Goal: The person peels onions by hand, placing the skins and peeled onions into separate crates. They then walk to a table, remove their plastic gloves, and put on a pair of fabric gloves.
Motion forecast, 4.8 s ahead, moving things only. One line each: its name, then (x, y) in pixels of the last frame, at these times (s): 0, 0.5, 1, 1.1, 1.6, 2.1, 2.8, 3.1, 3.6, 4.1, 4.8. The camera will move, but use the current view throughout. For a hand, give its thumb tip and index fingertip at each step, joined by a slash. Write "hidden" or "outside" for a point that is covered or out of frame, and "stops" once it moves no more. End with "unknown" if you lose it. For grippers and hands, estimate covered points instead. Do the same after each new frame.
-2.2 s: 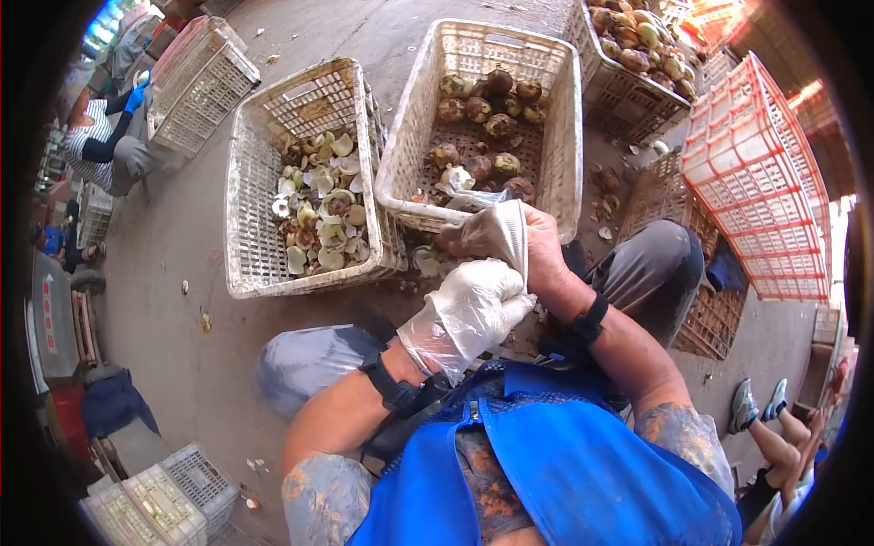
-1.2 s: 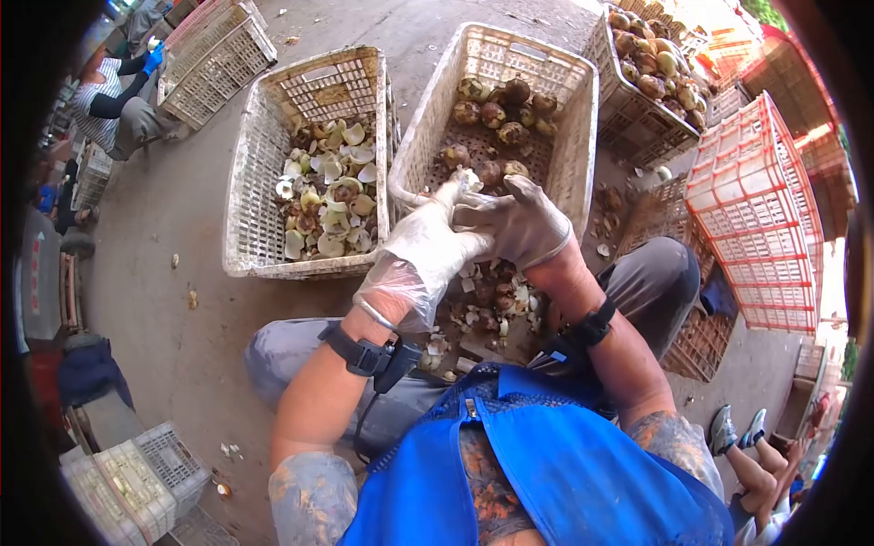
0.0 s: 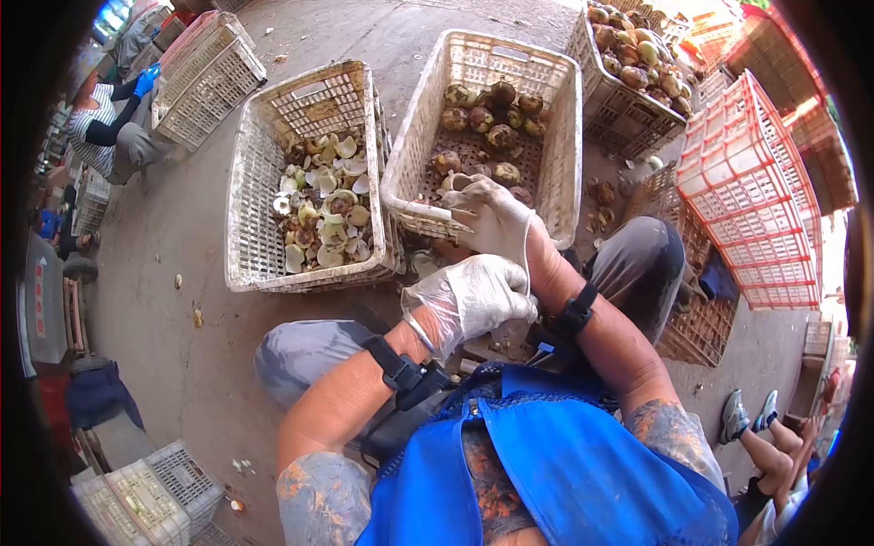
left hand: (527, 309)/(523, 311) (486, 258)/(468, 246) (532, 307)/(522, 311) (534, 288)/(525, 295) (502, 258)/(504, 262) (486, 265)/(494, 265) (459, 223)/(467, 216) (436, 225)/(444, 222) (445, 231)/(457, 217) (450, 231)/(460, 227) (517, 269)/(520, 269)
right hand: (489, 191)/(466, 182) (468, 216)/(479, 202) (450, 239)/(462, 186) (463, 216)/(465, 180) (547, 155)/(487, 146) (543, 169)/(496, 139) (503, 197)/(483, 164) (513, 191)/(496, 163) (495, 203)/(490, 161) (497, 212)/(485, 169) (573, 156)/(517, 128)

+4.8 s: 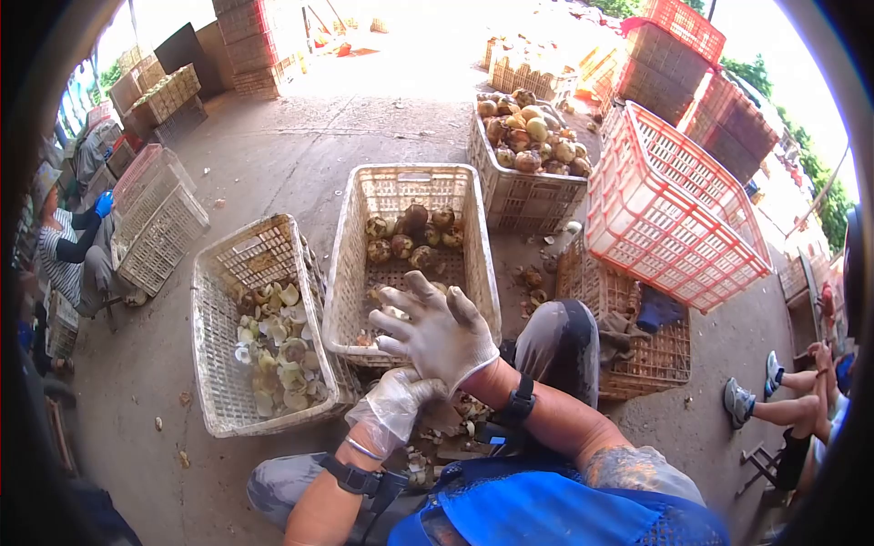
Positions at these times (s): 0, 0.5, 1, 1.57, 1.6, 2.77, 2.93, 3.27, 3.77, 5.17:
clear plastic glove: hidden (393, 327) (393, 327) (393, 327) (393, 327) (387, 348) (386, 345) (397, 348) (397, 364) (417, 328)
left hand: (444, 387)/(449, 384) (441, 374)/(432, 365) (465, 406)/(467, 402) (337, 353)/(347, 346) (338, 353)/(348, 346) (358, 363)/(357, 342) (340, 375)/(343, 363) (347, 391)/(350, 386) (368, 374)/(346, 337) (323, 371)/(355, 383)
right hand: (458, 287)/(408, 276) (404, 314)/(400, 304) (390, 338)/(394, 307) (437, 306)/(428, 296) (439, 310)/(428, 300) (412, 356)/(419, 352) (430, 352)/(430, 345) (452, 313)/(427, 319) (431, 366)/(399, 342) (471, 354)/(434, 325)

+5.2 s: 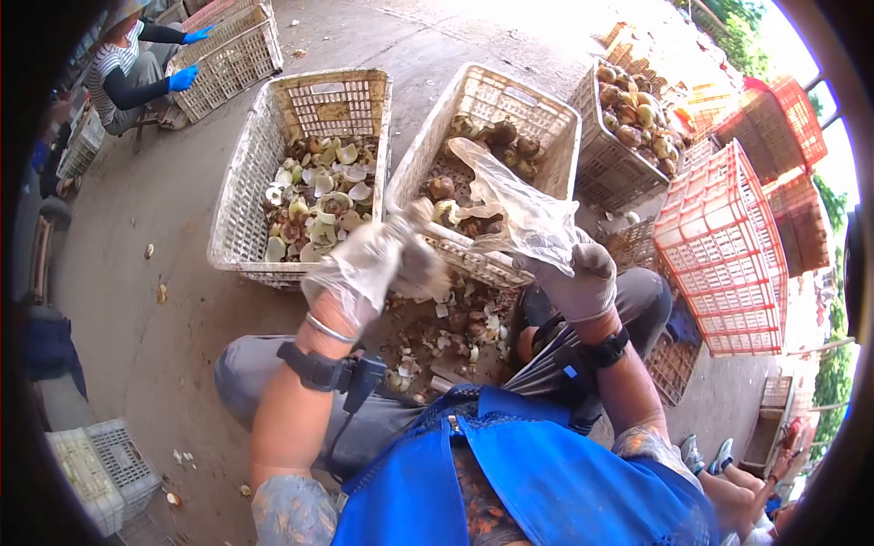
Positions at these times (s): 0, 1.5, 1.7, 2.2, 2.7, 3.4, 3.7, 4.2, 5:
clear plastic glove: (522, 213) (484, 233) (480, 234) (506, 212) (449, 207) (451, 264) (449, 270) (445, 246) (443, 234)
left hand: (411, 211)/(427, 244) (419, 203)/(428, 195) (396, 197)/(411, 185) (412, 242)/(417, 217) (429, 214)/(437, 209) (426, 257)/(423, 255) (449, 258)/(430, 257) (474, 292)/(465, 292) (473, 297)/(470, 294)
right hand: (566, 260)/(532, 220) (502, 273)/(491, 261) (501, 274)/(492, 265) (533, 252)/(525, 238) (510, 249)/(501, 240) (489, 243)/(498, 215) (466, 291)/(458, 275) (470, 282)/(458, 273) (466, 256)/(456, 222)

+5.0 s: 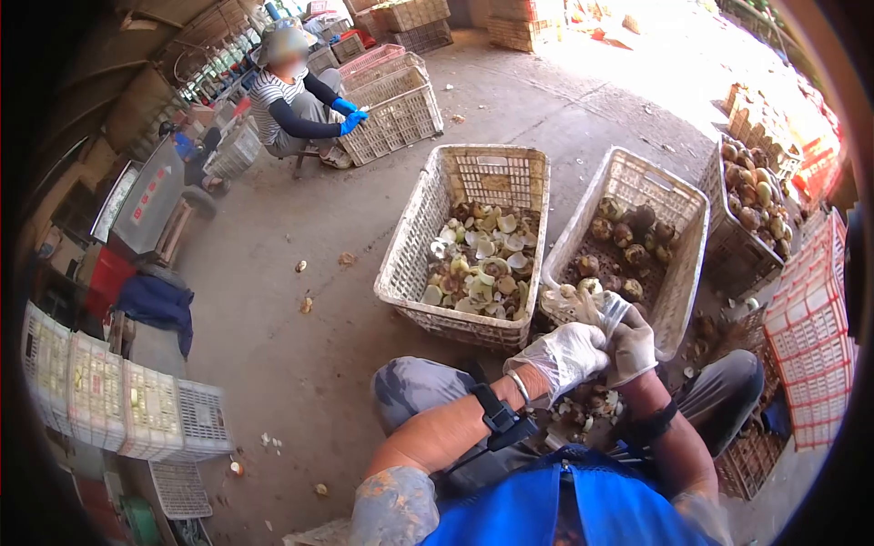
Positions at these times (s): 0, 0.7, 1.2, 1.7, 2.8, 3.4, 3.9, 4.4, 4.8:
clear plastic glove: (587, 307) (601, 307) (604, 304) (612, 315) (622, 303) (623, 308) (625, 310) (625, 301) (635, 287)
left hand: (603, 361)/(601, 359) (603, 364)/(600, 364) (598, 355)/(597, 350) (606, 361)/(604, 357) (627, 366)/(620, 357) (635, 359)/(613, 354) (611, 348)/(598, 336) (635, 345)/(620, 341) (618, 333)/(608, 323)
right hand: (603, 328)/(599, 298) (598, 300)/(593, 282) (585, 303)/(588, 276) (578, 309)/(576, 280) (603, 278)/(586, 273) (586, 297)/(590, 272) (592, 310)/(595, 290) (598, 282)/(593, 283) (643, 248)/(607, 237)

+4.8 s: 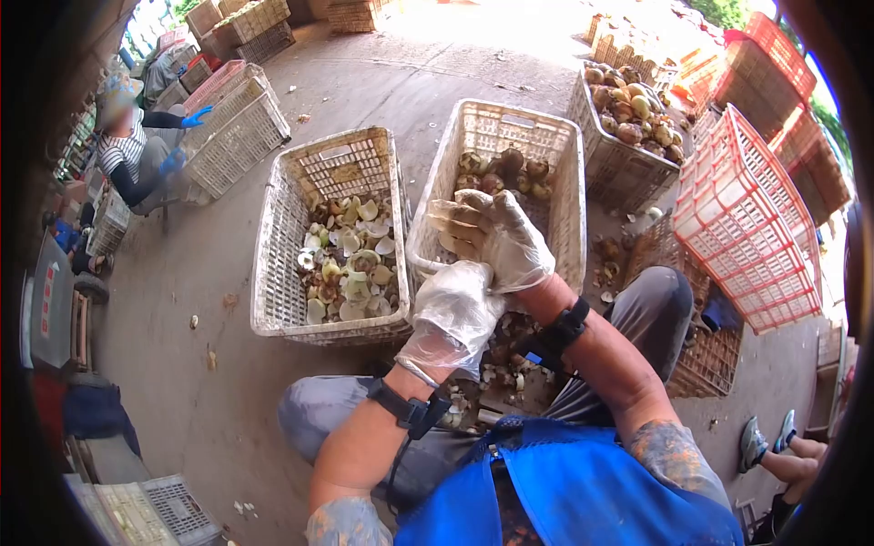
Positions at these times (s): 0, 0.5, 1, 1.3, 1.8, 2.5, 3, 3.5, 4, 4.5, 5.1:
clear plastic glove: (505, 242) (489, 254) (517, 263) (521, 298) (534, 334) hidden hidden hidden hidden hidden hidden
left hand: (502, 297)/(487, 289) (517, 326)/(508, 316) (405, 245)/(408, 235) (465, 283)/(462, 242) (486, 317)/(488, 298) (444, 261)/(407, 207) (467, 254)/(476, 271) (389, 226)/(459, 221) (410, 238)/(478, 221) (494, 286)/(506, 250) (522, 310)/(541, 292)
right hand: (502, 197)/(459, 197) (513, 196)/(454, 194) (539, 199)/(451, 220) (540, 244)/(450, 262) (519, 302)/(454, 311) (427, 362)/(422, 354) (423, 375)/(423, 363) (487, 321)/(463, 300) (459, 350)/(443, 336) (514, 299)/(520, 280) (526, 309)/(535, 292)

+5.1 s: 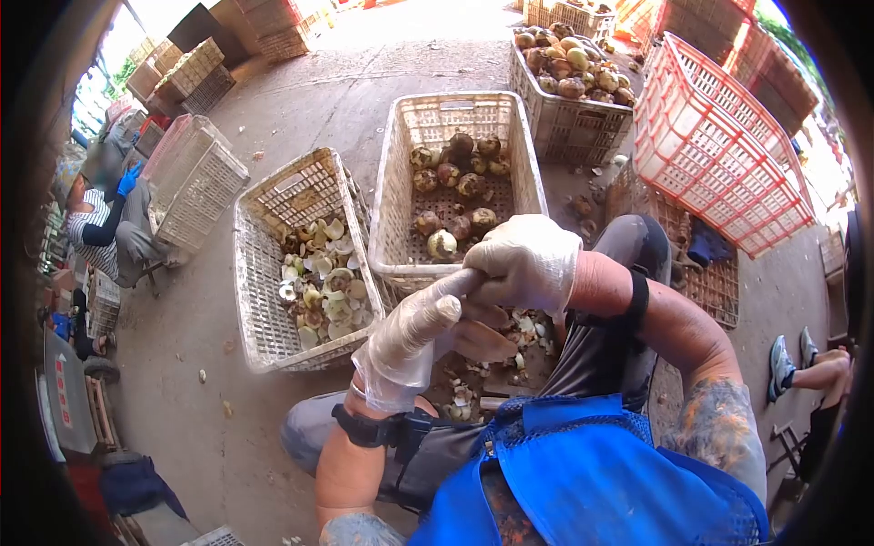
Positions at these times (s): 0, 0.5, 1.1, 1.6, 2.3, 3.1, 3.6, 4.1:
blue and black work glove: (709, 244) (709, 244) (709, 244) (709, 244) (706, 245) (704, 245) (740, 213) (501, 260)
left hand: (447, 301)/(487, 273) (358, 270)/(426, 231) (357, 288)/(441, 233) (336, 261)/(414, 209) (396, 238)/(411, 226) (435, 265)/(442, 267) (440, 278)/(447, 275) (462, 300)/(467, 233)
right hand: (478, 294)/(486, 274) (480, 289)/(460, 248) (459, 323)/(428, 279) (464, 268)/(439, 252) (684, 221)/(686, 199) (707, 264)/(709, 237) (764, 205)/(758, 197) (597, 176)/(548, 177)

